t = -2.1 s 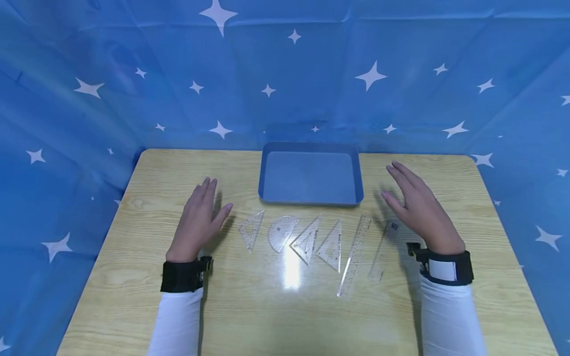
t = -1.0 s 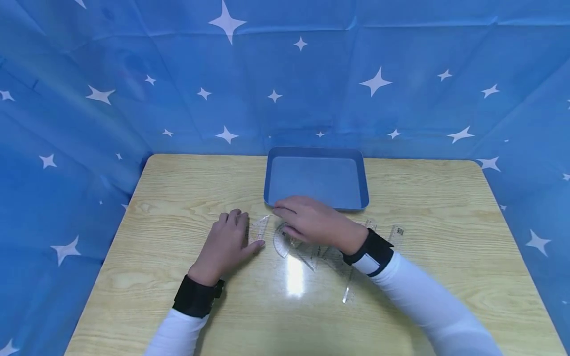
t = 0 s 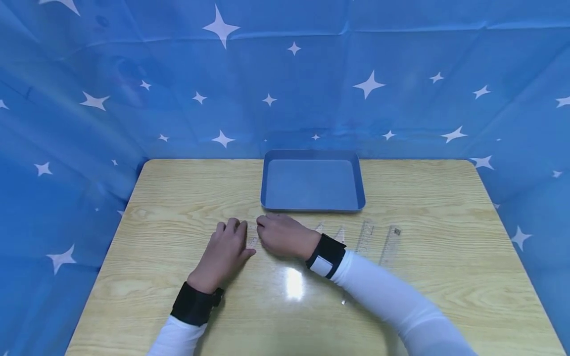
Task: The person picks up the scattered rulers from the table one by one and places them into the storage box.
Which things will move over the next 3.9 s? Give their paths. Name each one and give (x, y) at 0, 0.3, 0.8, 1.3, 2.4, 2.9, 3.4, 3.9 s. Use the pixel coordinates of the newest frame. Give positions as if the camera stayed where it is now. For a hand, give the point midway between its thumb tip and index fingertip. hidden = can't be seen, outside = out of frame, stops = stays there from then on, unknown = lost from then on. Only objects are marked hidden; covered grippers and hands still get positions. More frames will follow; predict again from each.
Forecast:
small clear set square: (252, 235) (251, 235) (248, 234) (248, 234) (255, 216) (275, 198) (286, 183) (288, 180)
left hand: (250, 238) (247, 242) (244, 237) (245, 235) (253, 211) (268, 195) (279, 185) (283, 183)
right hand: (261, 232) (263, 233) (257, 231) (255, 223) (266, 211) (281, 197) (293, 188) (295, 183)

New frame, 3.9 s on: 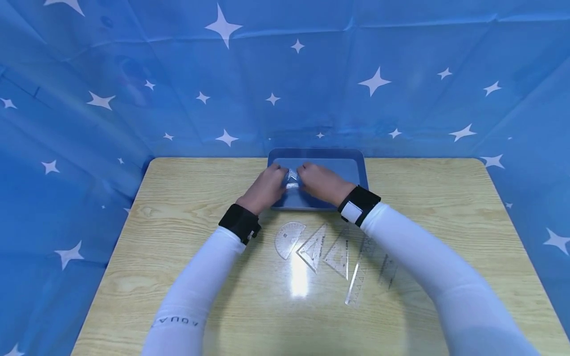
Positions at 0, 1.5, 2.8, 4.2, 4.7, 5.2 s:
left hand: (286, 182) (285, 178) (277, 173) (278, 232) (285, 243) (276, 237)
right hand: (299, 182) (300, 178) (303, 175) (291, 229) (290, 227) (290, 224)

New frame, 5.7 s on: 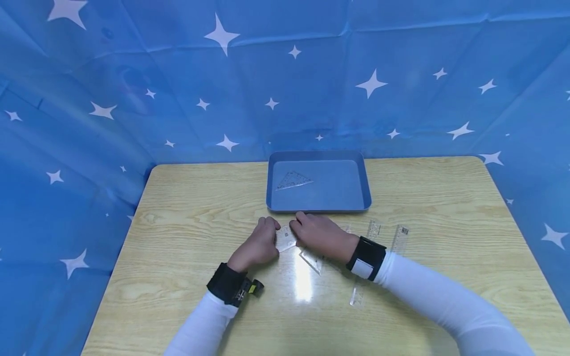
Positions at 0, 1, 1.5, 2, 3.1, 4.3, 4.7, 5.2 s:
clear semicircular protractor: (285, 239) (287, 238) (288, 223) (294, 207) (300, 190) (303, 179) (302, 176) (301, 175)
left hand: (273, 240) (280, 231) (277, 219) (286, 211) (290, 189) (297, 180) (294, 177) (291, 176)
right hand: (294, 231) (296, 233) (294, 220) (297, 209) (311, 197) (339, 209) (341, 213) (341, 214)

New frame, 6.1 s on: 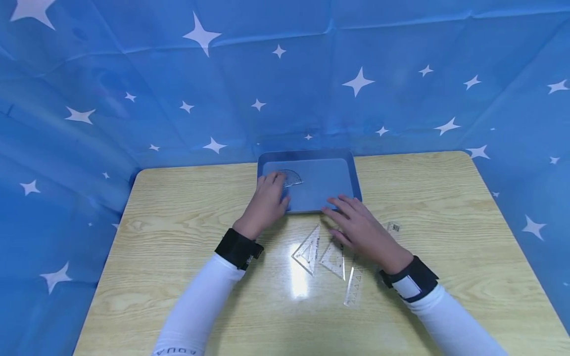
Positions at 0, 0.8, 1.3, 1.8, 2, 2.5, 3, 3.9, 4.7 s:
clear triangular set square: (307, 251) (307, 251) (309, 254) (307, 250) (305, 247) (302, 243) stops
left hand: (287, 186) (294, 219) (302, 242) (302, 247) (301, 247) (296, 245) (293, 243) (288, 242) (292, 235)
right hand: (325, 220) (319, 234) stops

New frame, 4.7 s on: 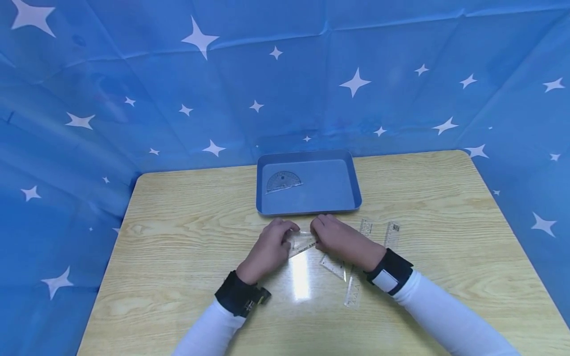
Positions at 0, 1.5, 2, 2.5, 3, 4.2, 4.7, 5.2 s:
clear triangular set square: (300, 241) (296, 195) (291, 179) (289, 180) (292, 179) (284, 182) stops
left hand: (291, 236) (285, 196) (280, 181) (281, 177) (285, 178) (336, 252) (337, 258) (331, 255)
right hand: (314, 236) (317, 204) (331, 202) (346, 200) (357, 197) (375, 210) (360, 228) (340, 239)

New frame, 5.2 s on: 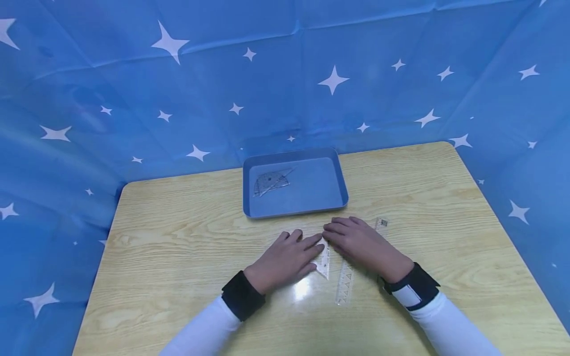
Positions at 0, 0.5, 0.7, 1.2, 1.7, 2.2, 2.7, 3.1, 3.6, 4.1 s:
clear triangular set square: (322, 257) (312, 247) (309, 246) (307, 243) (306, 245) (306, 248) (301, 246) (299, 234) (291, 214) (284, 202)
left hand: (319, 254) (307, 248) (301, 249) (296, 246) (296, 243) (298, 242) (294, 235) (291, 230) (283, 213) (275, 201)
right hand: (327, 238) (327, 236) (325, 236) (320, 238) (320, 233) (320, 232) (318, 231) (310, 224) (300, 207) (293, 196)

